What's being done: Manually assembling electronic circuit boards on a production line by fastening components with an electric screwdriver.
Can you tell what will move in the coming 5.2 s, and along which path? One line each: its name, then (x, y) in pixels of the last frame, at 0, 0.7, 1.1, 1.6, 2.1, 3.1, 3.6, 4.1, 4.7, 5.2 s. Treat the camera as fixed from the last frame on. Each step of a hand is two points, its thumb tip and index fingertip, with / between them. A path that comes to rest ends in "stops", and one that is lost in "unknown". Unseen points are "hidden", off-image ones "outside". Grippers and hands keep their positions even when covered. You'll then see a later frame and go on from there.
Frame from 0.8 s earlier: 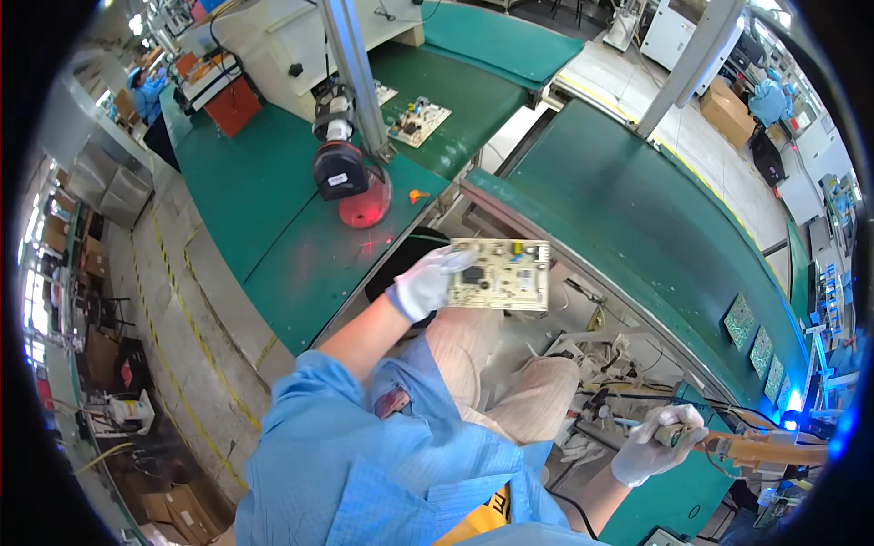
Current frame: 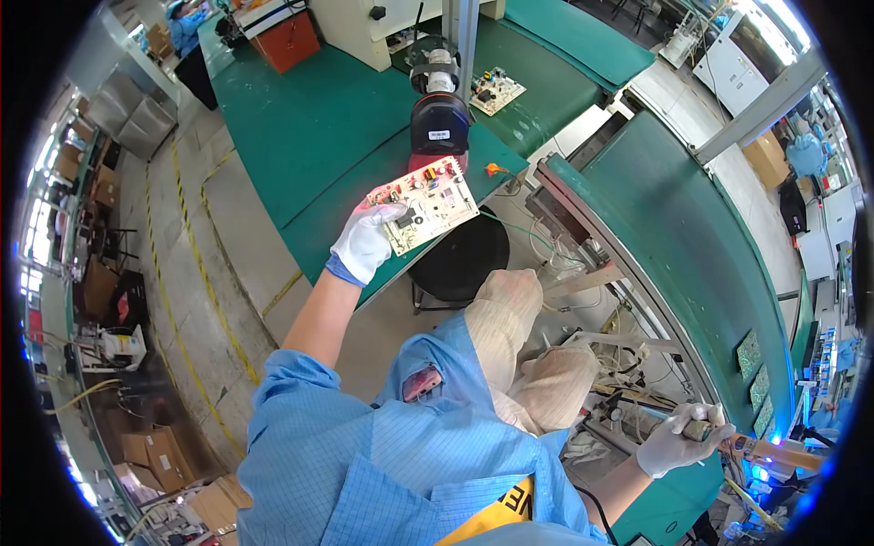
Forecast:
cream circuit board: (423, 205) (414, 195) (420, 183) (554, 323) (604, 421) (595, 423) (597, 425) (594, 419) (593, 404) (591, 404)
tape-wrapped dispensing tool with orange barrel and blue tip: (737, 441) (736, 444) (735, 444) (728, 436) (718, 451) (714, 450) stops
left hand: (400, 207)/(412, 191) (390, 189)/(404, 177) (387, 175)/(400, 163) (541, 331)/(557, 308) (596, 424)/(607, 409) (586, 416)/(595, 406) (587, 419)/(597, 410) (589, 405)/(594, 403) (586, 386)/(593, 388) (583, 384)/(593, 386)
right hand: (731, 429)/(711, 412) (725, 430)/(709, 418) (727, 431)/(711, 417) (724, 430)/(709, 403) (713, 439)/(702, 413) (711, 439)/(701, 407) (713, 452)/(704, 415) (711, 441)/(700, 416) (714, 455)/(706, 418) (714, 453)/(701, 422)

